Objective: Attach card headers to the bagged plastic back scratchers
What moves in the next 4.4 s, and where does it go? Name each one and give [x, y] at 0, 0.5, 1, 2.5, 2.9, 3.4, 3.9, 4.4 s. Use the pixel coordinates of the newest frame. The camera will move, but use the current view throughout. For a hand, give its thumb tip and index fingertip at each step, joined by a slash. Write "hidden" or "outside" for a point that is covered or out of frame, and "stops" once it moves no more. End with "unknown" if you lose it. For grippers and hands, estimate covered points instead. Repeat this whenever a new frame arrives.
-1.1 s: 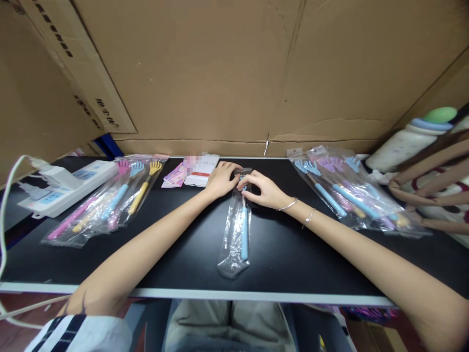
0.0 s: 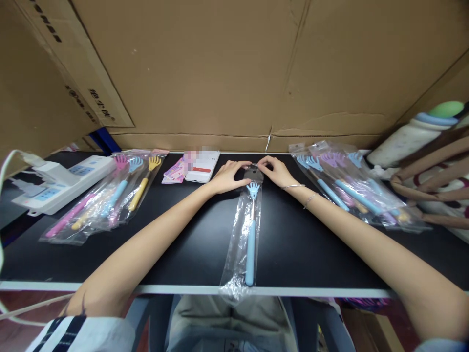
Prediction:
left hand: [250, 181]/[251, 165] [244, 168]/[246, 169] [239, 160]/[240, 165] [224, 143]/[225, 144] [181, 163]/[179, 158] [178, 181]/[176, 170] [176, 180]/[174, 170] [172, 174]/[166, 173]

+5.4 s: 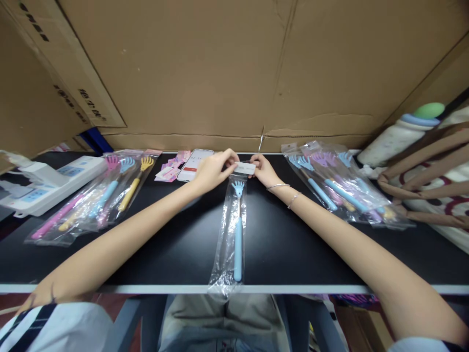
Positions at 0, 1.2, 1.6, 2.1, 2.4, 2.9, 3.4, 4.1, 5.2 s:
bagged blue back scratcher: [232, 227] [233, 229] [233, 229] [233, 229] [233, 229] [232, 231] [232, 231] [233, 234] [233, 237]
right hand: [244, 167]/[251, 162] [242, 165]/[252, 164] [245, 165]/[252, 164] [243, 168]/[243, 165] [243, 165]/[244, 168] [245, 166]/[244, 169] [246, 166]/[244, 170] [245, 163]/[243, 170] [241, 169]/[242, 165]

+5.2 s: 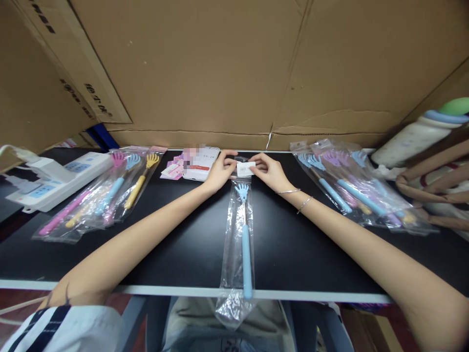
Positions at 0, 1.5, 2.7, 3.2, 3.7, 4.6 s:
left hand: [236, 163]/[236, 155] [237, 162]/[243, 155] [240, 160]/[240, 155] [239, 162]/[237, 158] [239, 162]/[238, 157] [240, 164]/[242, 163]

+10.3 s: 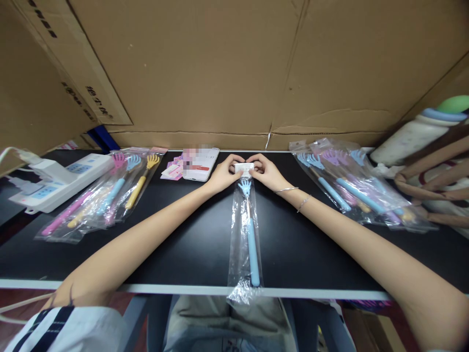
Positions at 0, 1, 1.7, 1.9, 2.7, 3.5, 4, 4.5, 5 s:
bagged blue back scratcher: [245, 229] [247, 224] [259, 226] [267, 225] [265, 222] [250, 221] [241, 220] stops
left hand: [243, 173]/[243, 163] [242, 168]/[241, 163] [245, 165]/[251, 161] [246, 167]/[253, 165] [240, 166]/[242, 161] [237, 161]/[240, 157] [236, 162]/[238, 160] stops
right hand: [248, 173]/[249, 164] [250, 171]/[251, 163] [249, 167]/[252, 168] [255, 156]/[254, 170] [252, 162]/[254, 166] stops

